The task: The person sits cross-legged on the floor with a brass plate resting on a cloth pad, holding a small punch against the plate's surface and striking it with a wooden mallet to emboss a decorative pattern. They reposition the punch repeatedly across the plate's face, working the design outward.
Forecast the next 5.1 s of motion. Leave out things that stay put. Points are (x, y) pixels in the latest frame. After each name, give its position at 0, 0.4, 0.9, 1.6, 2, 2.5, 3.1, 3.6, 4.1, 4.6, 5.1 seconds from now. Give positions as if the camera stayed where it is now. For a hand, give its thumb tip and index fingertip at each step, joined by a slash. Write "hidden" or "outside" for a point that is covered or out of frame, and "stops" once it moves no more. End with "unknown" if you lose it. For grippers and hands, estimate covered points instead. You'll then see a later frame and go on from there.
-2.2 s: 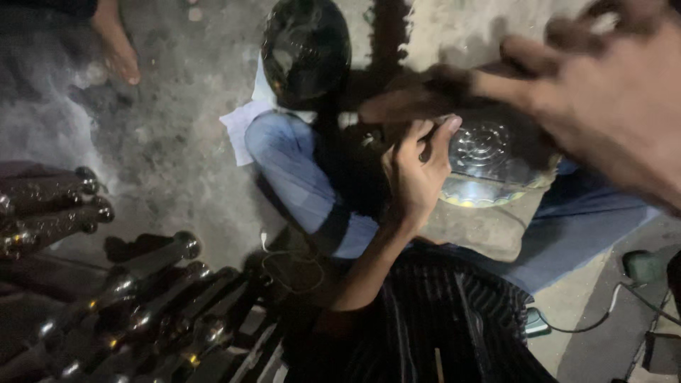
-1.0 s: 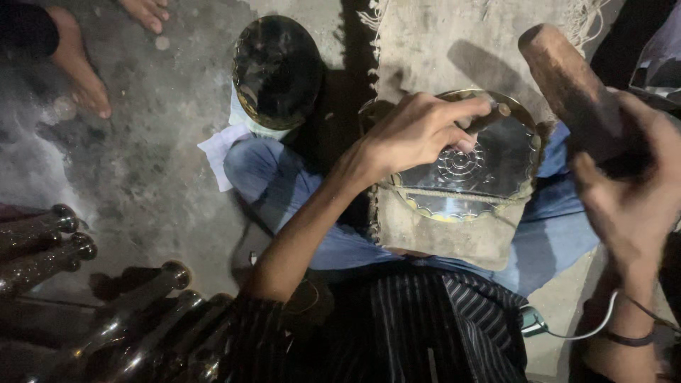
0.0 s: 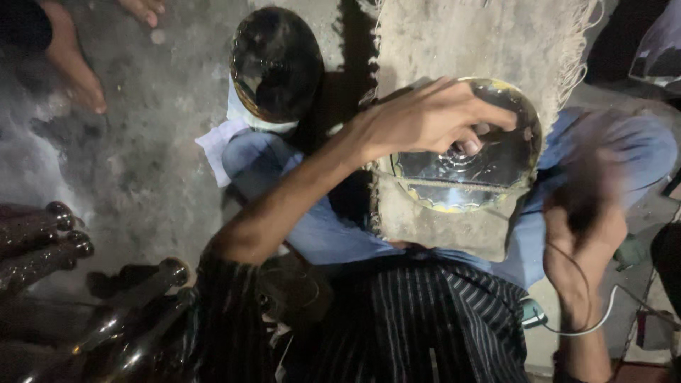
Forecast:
small metal punch: (509, 136) (509, 143) (503, 137) (475, 118) (456, 109) (424, 124) (412, 144) (448, 114) (490, 110) (497, 130) (501, 141)
wooden block mallet: (591, 181) (580, 182) (571, 150) (542, 113) (595, 45) (471, 24) (451, 109) (589, 79) (610, 90) (565, 134) (620, 164)
left hand: (473, 132)/(509, 121) (470, 138)/(508, 127) (470, 142)/(505, 123) (457, 135)/(476, 105) (435, 133)/(446, 98) (425, 137)/(430, 135) (424, 147)/(421, 143) (453, 134)/(456, 111) (458, 126)/(481, 100) (473, 137)/(499, 117) (475, 143)/(502, 125)
right hand: (545, 204)/(593, 156) (550, 217)/(585, 162) (566, 198)/(618, 128) (593, 155)/(592, 97) (574, 115)/(553, 45) (530, 97)/(496, 42) (552, 125)/(520, 64) (535, 127)/(580, 119) (586, 145)/(616, 106) (575, 175)/(611, 135) (570, 194)/(582, 150)

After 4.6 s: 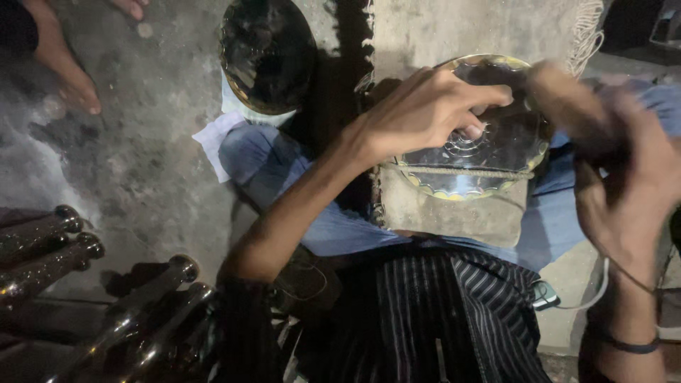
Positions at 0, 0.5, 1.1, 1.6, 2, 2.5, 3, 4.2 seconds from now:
small metal punch: (504, 111) (509, 123) (488, 105) (448, 101) (425, 120) (410, 133) (443, 107) (483, 108)
wooden block mallet: (580, 112) (641, 141) (610, 64) (525, 59) (470, 40) (414, 73) (590, 42) (650, 106)
left hand: (478, 120)/(506, 97) (481, 127)/(510, 105) (454, 123)/(479, 94) (437, 119)/(440, 90) (424, 138)/(436, 134) (429, 140)/(420, 143) (449, 124)/(450, 108) (450, 124)/(476, 93)
right hand: (591, 156)/(632, 111) (585, 176)/(599, 128) (581, 111)/(607, 48) (593, 102)/(563, 37) (539, 86)/(512, 7) (528, 101)/(454, 42) (574, 104)/(613, 31) (596, 137)/(623, 114)

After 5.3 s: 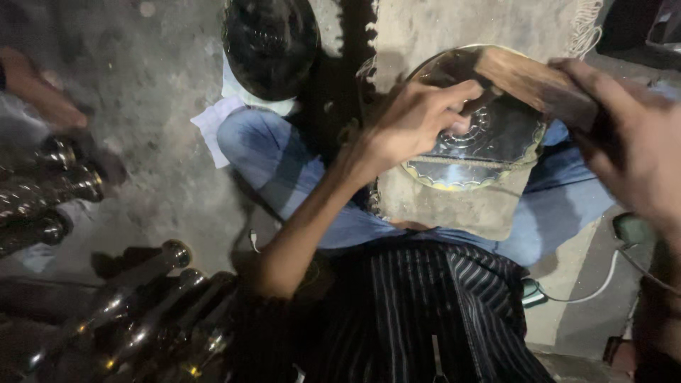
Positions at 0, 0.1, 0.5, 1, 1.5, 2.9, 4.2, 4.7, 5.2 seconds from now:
small metal punch: (482, 100) (474, 97) (443, 104) (419, 122) (419, 131) (474, 86) (503, 122) (496, 107) (459, 97)
wooden block mallet: (541, 91) (632, 48) (489, 69) (416, 24) (438, 87) (602, 58) (631, 127) (639, 92) (584, 30)
left hand: (461, 122)/(476, 89) (451, 121)/(467, 89) (435, 118)/(437, 95) (423, 135)/(432, 129) (431, 141)/(425, 132) (452, 110)/(465, 83) (475, 125)/(509, 108) (470, 124)/(495, 96) (438, 136)/(444, 98)
right hand: (585, 128)/(586, 70) (578, 89)/(603, 37) (567, 96)/(531, 36) (491, 93)/(463, 21) (524, 111)/(474, 61) (611, 106)/(637, 59) (573, 166)/(623, 105) (586, 154)/(617, 92) (580, 89)/(585, 7)

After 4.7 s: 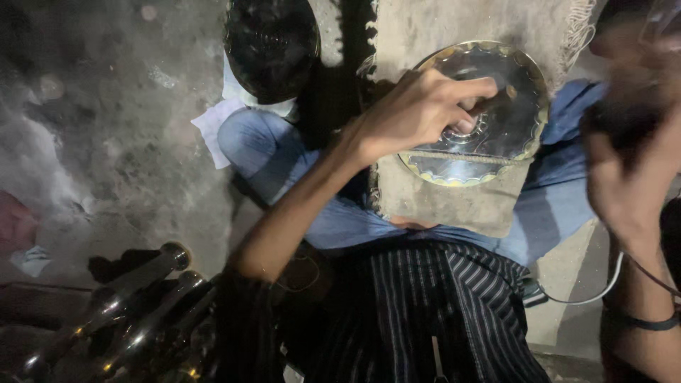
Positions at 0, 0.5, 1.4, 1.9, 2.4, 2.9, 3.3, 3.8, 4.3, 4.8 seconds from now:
small metal punch: (494, 102) (459, 91) (420, 116) (440, 98) (442, 95) (456, 96) (465, 98) (493, 113) (508, 137) (436, 104)
wooden block mallet: (633, 85) (579, 23) (439, 61) (614, 9) (520, 11) (502, 46) (521, 78) (559, 114) (648, 163) (581, 53)
left hand: (469, 120)/(493, 91) (437, 130)/(444, 91) (428, 128)/(432, 123) (445, 113)/(445, 101) (440, 112)/(445, 103) (446, 118)/(449, 86) (453, 123)/(459, 91) (472, 130)/(496, 102) (480, 149)/(514, 126) (439, 129)/(447, 106)
right hand: (583, 147)/(612, 85) (576, 82)/outside (505, 61)/(462, 8) (590, 24)/outside (564, 55)/(580, 17) (565, 97)/(555, 51) (587, 130)/(560, 60) (575, 156)/(605, 110) (577, 185)/(657, 162) (544, 98)/(594, 67)

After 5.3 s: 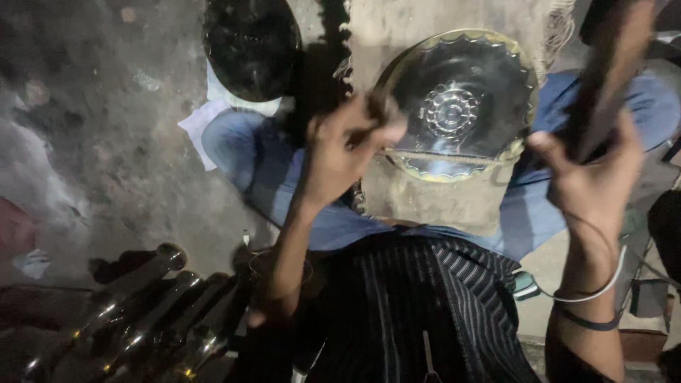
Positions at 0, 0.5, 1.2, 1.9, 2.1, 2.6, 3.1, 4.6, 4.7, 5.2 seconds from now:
small metal punch: (383, 109) (469, 82) (484, 95) (456, 79) (436, 87) (406, 103) (399, 114) (473, 95) (478, 101) (481, 105)
wooden block mallet: (609, 80) (624, 95) (595, 86) (621, 40) (501, 49) (428, 59) (434, 73) (620, 95) (614, 127) (616, 136)
left hand: (399, 123)/(394, 98) (454, 98)/(471, 69) (457, 106)/(487, 80) (433, 108)/(446, 65) (428, 107)/(427, 74) (408, 112)/(413, 105) (415, 116)/(417, 116) (454, 118)/(472, 89) (458, 120)/(479, 92) (457, 122)/(480, 98)
right hand: (534, 141)/(576, 122) (574, 138)/(617, 103) (583, 129)/(584, 101) (585, 97)/(566, 45) (580, 90)/(541, 42) (527, 69)/(488, 30) (525, 101)/(477, 40) (563, 137)/(585, 107) (578, 142)/(604, 117) (575, 154)/(598, 118)

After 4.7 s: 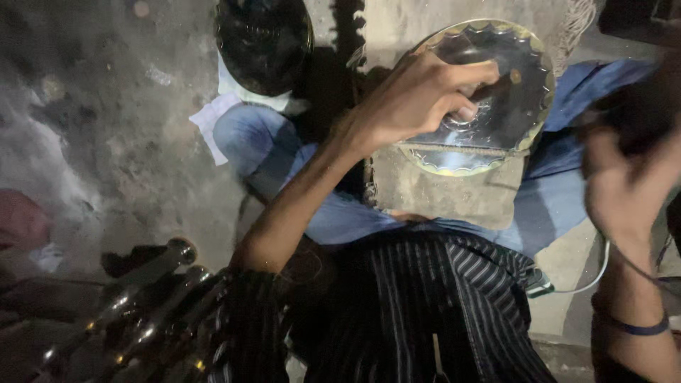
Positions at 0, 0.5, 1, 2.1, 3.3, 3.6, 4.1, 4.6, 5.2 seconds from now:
small metal punch: (496, 87) (498, 91) (462, 76) (430, 96) (490, 94) (507, 114) (505, 130) (462, 78) (466, 84)
wooden block mallet: (638, 112) (640, 121) (625, 18) (464, 64) (654, 75) (610, 129) (560, 155) (625, 131) (631, 24)
left hand: (475, 107)/(497, 77) (473, 109)/(498, 83) (446, 107)/(456, 78) (435, 107)/(440, 97) (467, 113)/(484, 82) (477, 121)/(505, 97) (478, 134)/(517, 121) (459, 103)/(470, 68) (458, 103)/(463, 87)
right hand: (600, 128)/(628, 101) (596, 140)/(622, 102) (585, 62)/(589, 40) (564, 101)/(495, 28) (594, 122)/(611, 82) (586, 160)/(598, 107) (554, 191)/(590, 142) (572, 162)/(649, 112) (619, 70)/(606, 60)

